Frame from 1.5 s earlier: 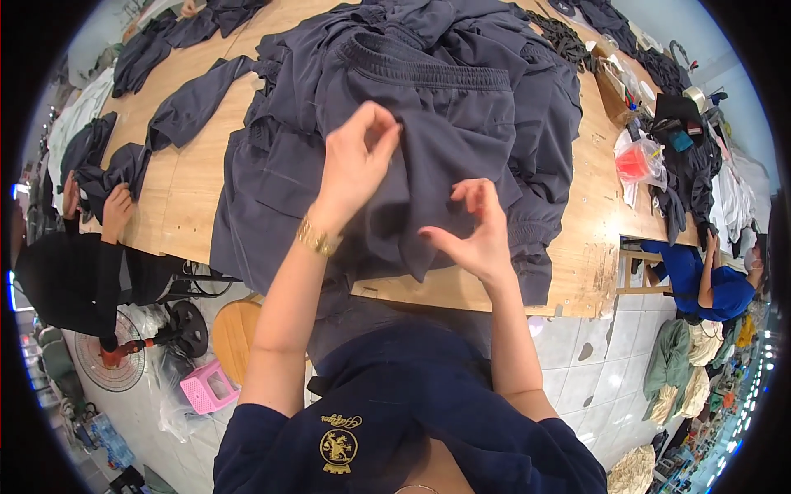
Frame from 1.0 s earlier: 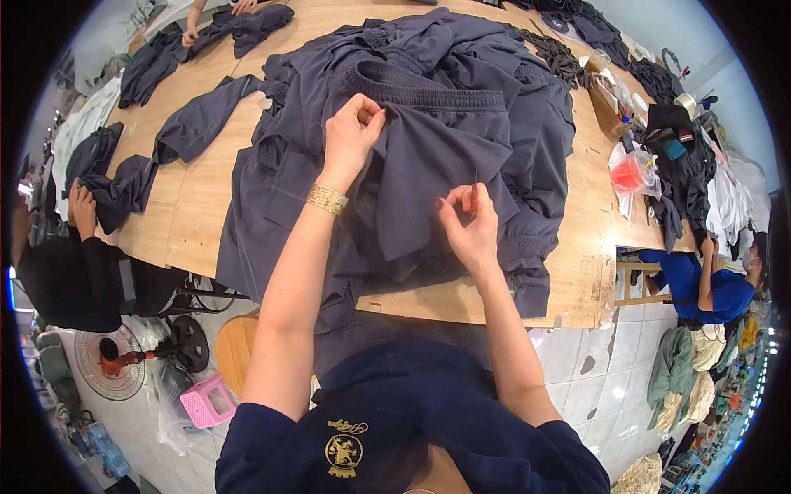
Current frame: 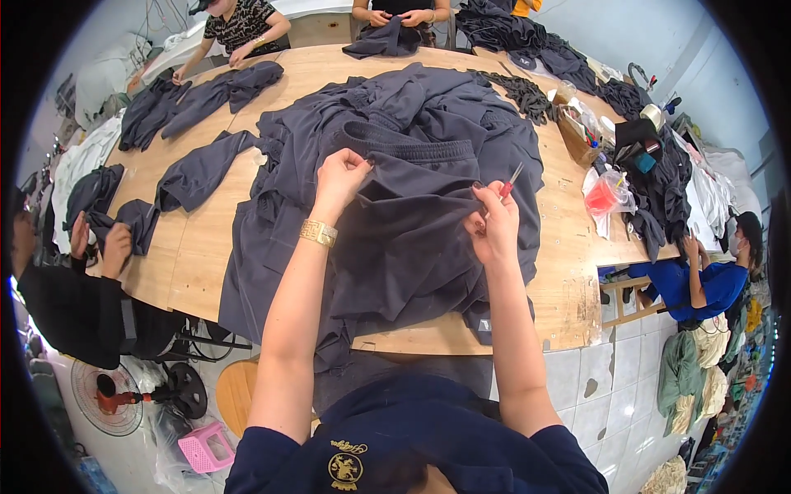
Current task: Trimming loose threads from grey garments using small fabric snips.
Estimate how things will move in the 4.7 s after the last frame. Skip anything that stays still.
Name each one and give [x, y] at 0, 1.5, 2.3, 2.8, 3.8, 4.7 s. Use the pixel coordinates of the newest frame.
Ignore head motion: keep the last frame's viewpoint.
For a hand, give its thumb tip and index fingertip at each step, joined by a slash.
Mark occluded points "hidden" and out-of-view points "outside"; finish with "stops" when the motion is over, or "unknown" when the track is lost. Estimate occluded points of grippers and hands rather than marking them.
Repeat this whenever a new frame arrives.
grey shorts: [414, 222] [405, 223] [402, 218] [402, 215] [400, 213] [392, 224]
red-handled thread snips: [509, 184] [532, 236] [448, 298] [416, 316] [410, 311] [443, 165]
left hand: [367, 165]/[361, 168] [319, 293]/[334, 280] [373, 293]/[397, 300] [381, 301]/[391, 302] [372, 290]/[389, 291] [393, 327]/[396, 335]
right hand: [476, 186]/[494, 199] [517, 219]/[525, 229] [429, 304]/[443, 302] [406, 319]/[410, 296] [401, 318]/[415, 309] [420, 178]/[442, 179]

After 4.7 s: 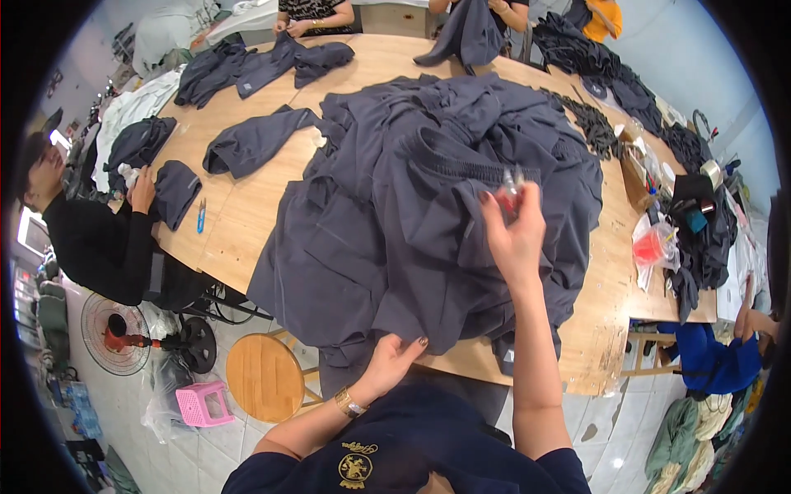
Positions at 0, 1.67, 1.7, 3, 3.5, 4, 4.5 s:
grey shorts: [445, 235] [449, 239] [449, 239] [460, 243] stops
red-handled thread snips: [510, 189] [547, 206] [540, 206] [507, 261] stops
left hand: [423, 338]/[424, 345] [392, 274]/[386, 255] [397, 273]/[392, 256] [483, 232]/[474, 233] [484, 229]/[475, 238] stops
right hand: [485, 197]/[507, 203] [534, 212]/[547, 210] [528, 214]/[540, 212] [498, 267]/[513, 269] stops

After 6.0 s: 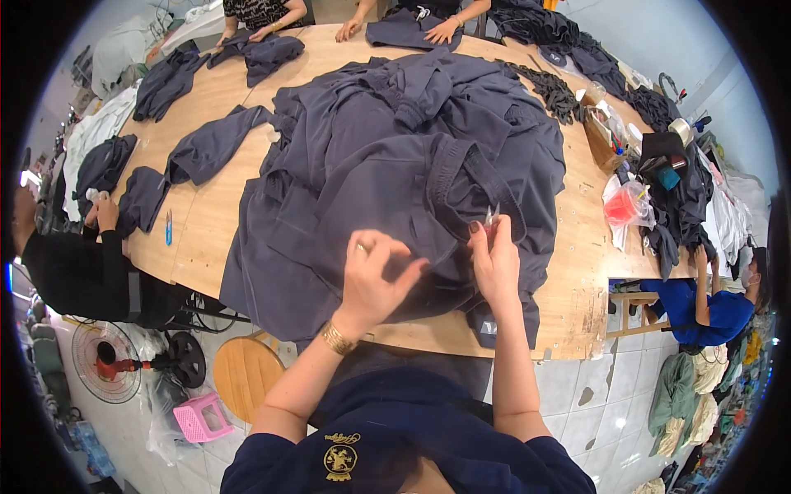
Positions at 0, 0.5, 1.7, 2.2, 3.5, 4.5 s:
grey shorts: [408, 216] [410, 219] [405, 218] [407, 216] [305, 256] [315, 266]
red-handled thread snips: [492, 222] [471, 268] [445, 281] [492, 253] hidden [383, 312]
left hand: [419, 260]/[405, 248] [421, 270]/[424, 259] [420, 279]/[414, 270] [432, 296]/[423, 291] [350, 258]/[354, 257] [366, 291]/[368, 283]
right hand: [472, 226]/[486, 231] [447, 270]/[462, 259] [437, 291]/[456, 291] [474, 256]/[481, 258] [447, 262]/[447, 271] [398, 299]/[383, 277]

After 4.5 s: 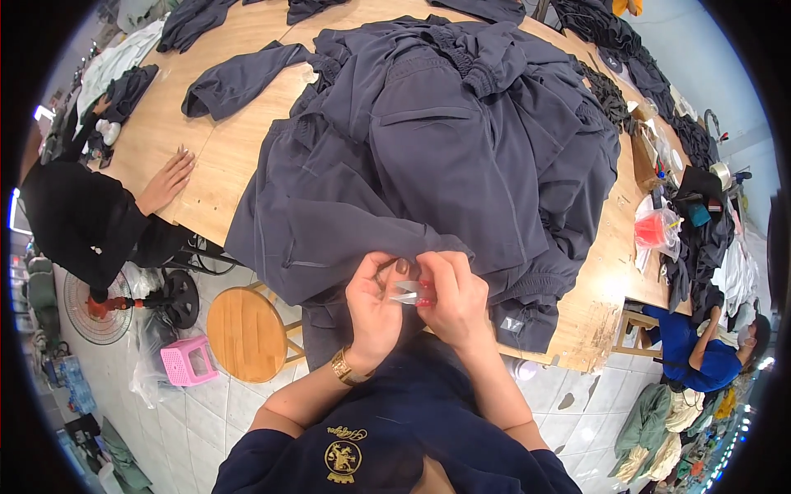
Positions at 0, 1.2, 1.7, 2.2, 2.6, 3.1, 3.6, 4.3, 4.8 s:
red-handled thread snips: [414, 293] [423, 266] [426, 265] [424, 287] [460, 267] [472, 253] [484, 274] [420, 221] [382, 271]
left hand: [402, 267]/[403, 258] [396, 263]/[399, 252] [395, 262]/[398, 251] [394, 254]/[397, 246] [389, 247]/[394, 247] [293, 246]/[293, 249] [364, 252]/[360, 246] [413, 331]/[413, 319] [316, 285]/[304, 293]
right hand: [432, 280]/[423, 255] [418, 277]/[434, 269] [422, 271]/[435, 267] [424, 272]/[420, 253] [433, 264]/[445, 252] [451, 244]/[453, 234] [466, 268]/[464, 257] [405, 223]/[418, 221] [374, 291]/[378, 255]

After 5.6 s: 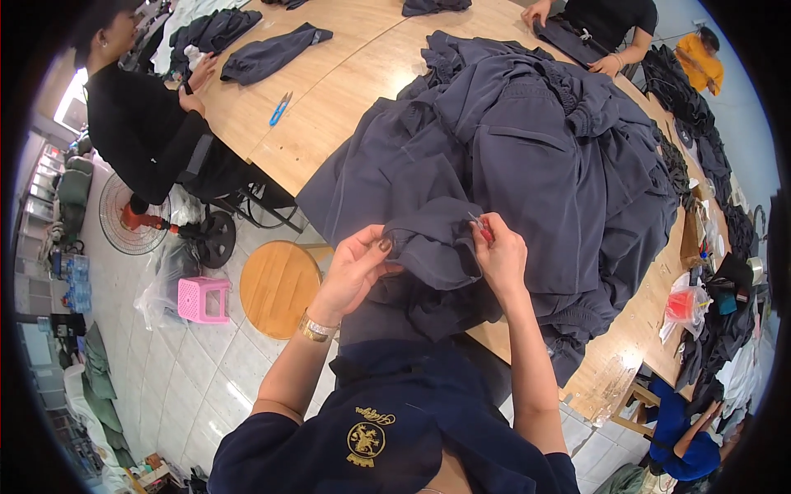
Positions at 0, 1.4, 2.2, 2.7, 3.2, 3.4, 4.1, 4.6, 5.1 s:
grey shorts: [423, 216] [430, 230] [408, 208] [412, 209] [405, 192] [423, 208] [439, 216] [439, 216] [422, 209]
red-handled thread snips: [482, 228] [548, 269] [551, 282] [533, 270] [459, 309] [516, 281] [533, 282] [478, 294] [535, 291]
left hand: [386, 243]/[396, 234] [429, 302]/[447, 277] [484, 266]/[452, 227] [454, 255]/[434, 231] [413, 217]/[446, 222] [420, 226]/[455, 226] [468, 262]/[472, 268] [464, 261]/[470, 268] [417, 214]/[425, 208]
right hand: [479, 228]/[482, 222] [524, 268]/[530, 262] [520, 257]/[541, 273] [519, 261]/[530, 265] [429, 304]/[443, 287] [490, 268]/[493, 261] [514, 271]/[509, 264] [488, 288]/[495, 268] [529, 265]/[525, 262]

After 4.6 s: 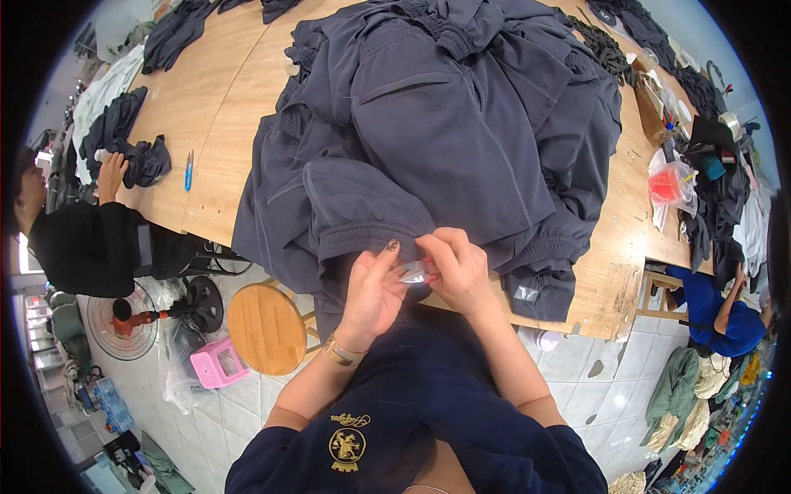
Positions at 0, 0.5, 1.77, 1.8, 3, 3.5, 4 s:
grey shorts: [352, 207] [335, 208] [328, 198] [327, 198] [311, 214] [211, 185] [298, 200]
red-handled thread snips: [418, 272] [481, 243] [402, 243] [402, 243] [434, 220] [426, 228] [446, 227]
left hand: [387, 246]/[395, 251] [321, 221]/[331, 209] [375, 247]/[367, 226] [374, 247]/[365, 225] [272, 247]/[293, 235] [109, 249]/[126, 187] [361, 295]/[374, 294]
right hand: [429, 259]/[422, 239] [462, 218]/[458, 216] [392, 257]/[414, 247] [392, 257]/[414, 247] [423, 226]/[429, 236] [413, 238]/[420, 240] [432, 230]/[439, 235]

